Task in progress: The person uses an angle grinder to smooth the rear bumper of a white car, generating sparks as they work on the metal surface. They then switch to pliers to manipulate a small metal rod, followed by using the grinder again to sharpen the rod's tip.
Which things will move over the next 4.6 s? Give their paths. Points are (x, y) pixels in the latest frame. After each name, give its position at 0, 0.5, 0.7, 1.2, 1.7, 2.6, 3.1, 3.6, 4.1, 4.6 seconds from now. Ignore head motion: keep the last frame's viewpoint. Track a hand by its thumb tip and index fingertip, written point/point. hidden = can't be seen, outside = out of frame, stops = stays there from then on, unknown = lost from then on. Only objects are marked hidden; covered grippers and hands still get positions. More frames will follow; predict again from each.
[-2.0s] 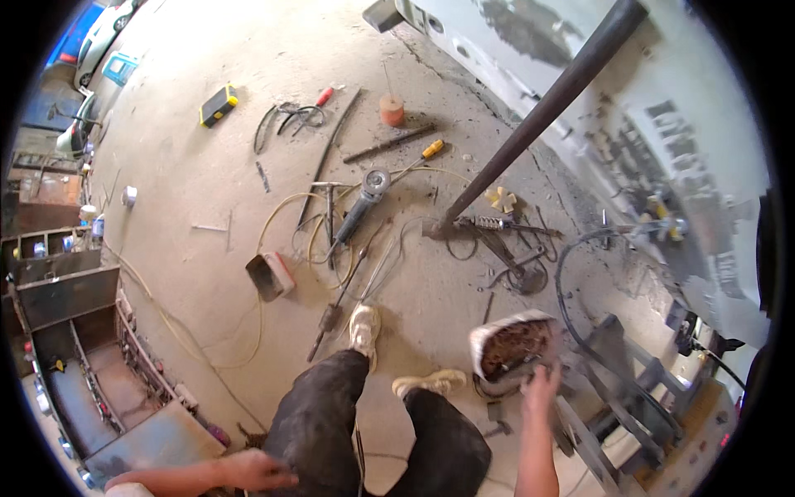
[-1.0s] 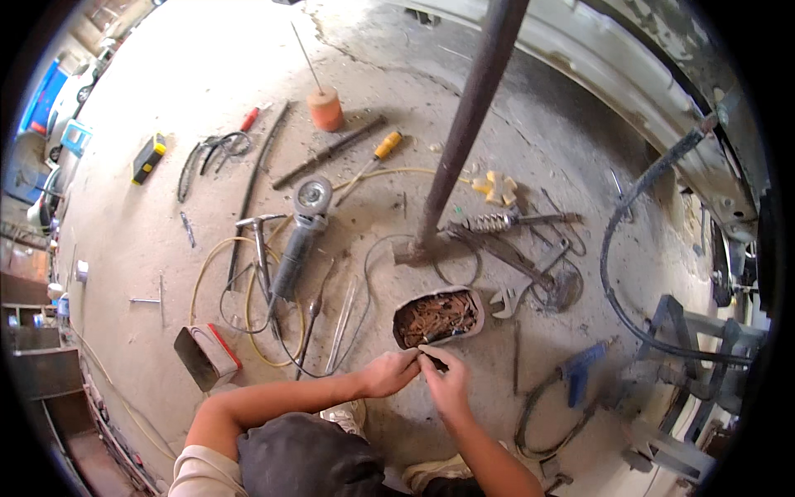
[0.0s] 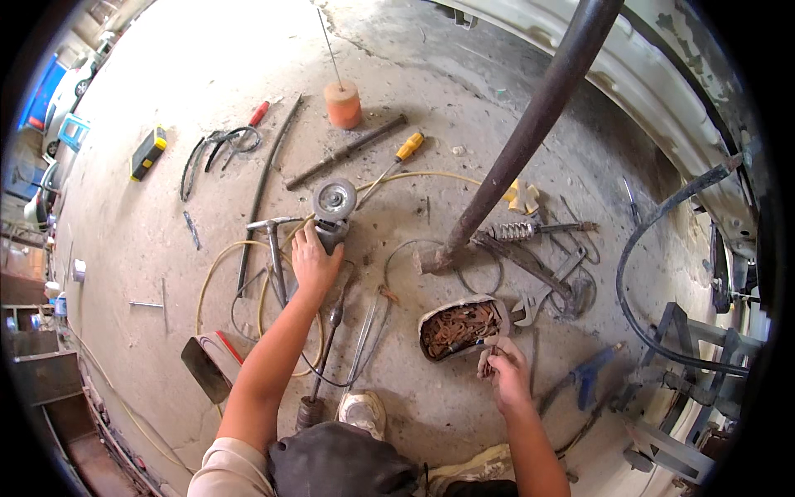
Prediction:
grey angle grinder: (325, 244) (298, 250) (249, 256) (248, 353) (394, 362) (448, 404) (460, 425) (476, 434) (488, 435) (487, 436)
small flat copper tab: (486, 348) hidden hidden hidden hidden hidden (596, 374) (606, 383) (612, 381) (569, 390)
left hand: (336, 244)/(313, 223) (318, 252)/(306, 251) (267, 229)/(269, 239) (228, 315)/(293, 327) (388, 347)/(414, 345) (453, 422)/(456, 418) (468, 455)/(464, 438) (482, 467)/(477, 445) (494, 471)/(487, 444) (497, 471)/(488, 443)
right hand: (490, 354)/(487, 343) (440, 367)/(439, 368) (354, 377)/(353, 367) (303, 457)/(278, 460) outside/(429, 429) (579, 405)/(563, 391) (608, 379)/(589, 375) (606, 397)/(595, 388) (613, 386)/(613, 373) (587, 401)/(586, 388)

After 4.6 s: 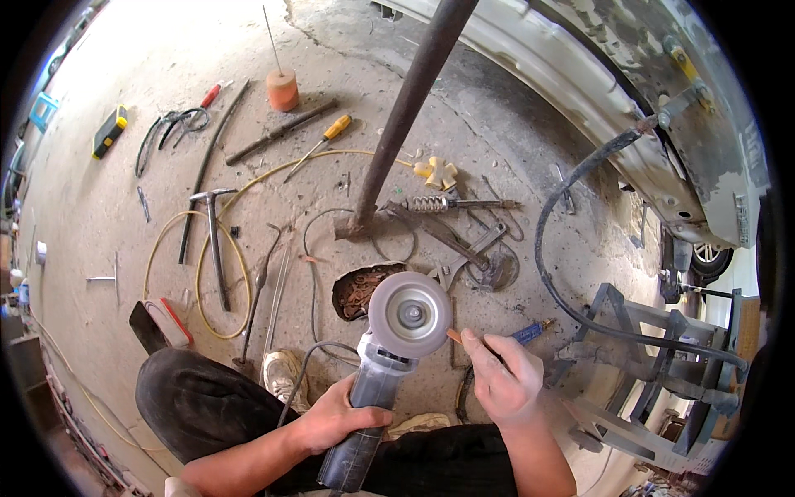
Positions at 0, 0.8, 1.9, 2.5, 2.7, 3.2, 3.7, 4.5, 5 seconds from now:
small flat copper tab: (457, 337) (450, 340) (467, 342) (467, 340) (465, 342) (460, 346) (489, 341) (469, 342) (465, 343)
right hand: (482, 352)/(471, 333) (470, 354)/(463, 343) (482, 343)/(480, 368) (478, 349)/(482, 362) (477, 351)/(481, 362) (473, 357)/(477, 363) (494, 355)/(492, 338) (485, 347)/(487, 340) (481, 349)/(483, 342)

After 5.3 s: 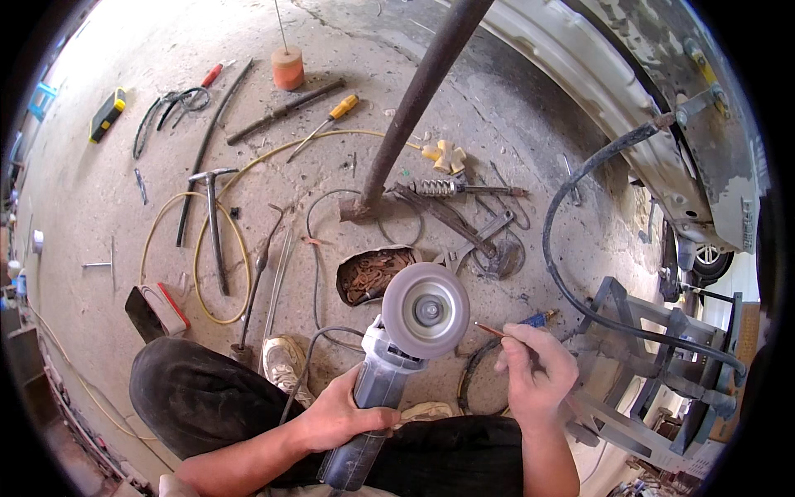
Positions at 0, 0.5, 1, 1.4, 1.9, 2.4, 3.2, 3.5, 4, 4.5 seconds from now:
right hand: (506, 341)/(509, 330) (502, 330)/(499, 321) (497, 331)/(495, 333) (495, 332)/(492, 333) (492, 334)/(491, 337) (511, 337)/(510, 331) (507, 345)/(506, 327) (500, 336)/(499, 319) (495, 338)/(495, 329) (508, 336)/(509, 322)

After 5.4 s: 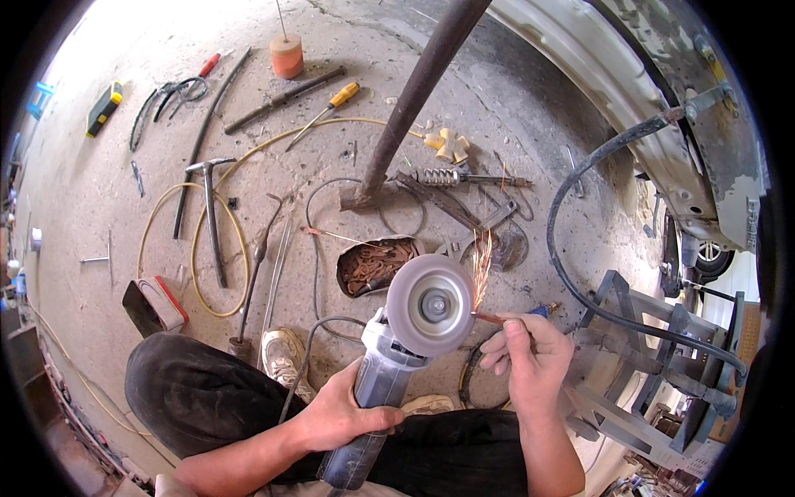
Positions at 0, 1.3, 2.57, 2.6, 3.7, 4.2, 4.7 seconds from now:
grey angle grinder: (386, 373) (380, 372) (221, 338) (216, 338) (405, 357) (433, 370) (427, 372)
small flat copper tab: (313, 230) (313, 230) (300, 219) (297, 219) (610, 340) (602, 325) (589, 329)
left hand: (402, 416)/(394, 372) (399, 415)/(392, 372) (239, 371)/(255, 359) (234, 370)/(250, 358) (420, 402)/(413, 372) (452, 411)/(439, 376) (450, 414)/(435, 379)
right hand: (512, 322)/(498, 319) (505, 318)/(502, 315) (325, 232)/(325, 226) (318, 232)/(318, 228) (564, 329)/(553, 340) (555, 323)/(545, 341) (549, 324)/(544, 346)

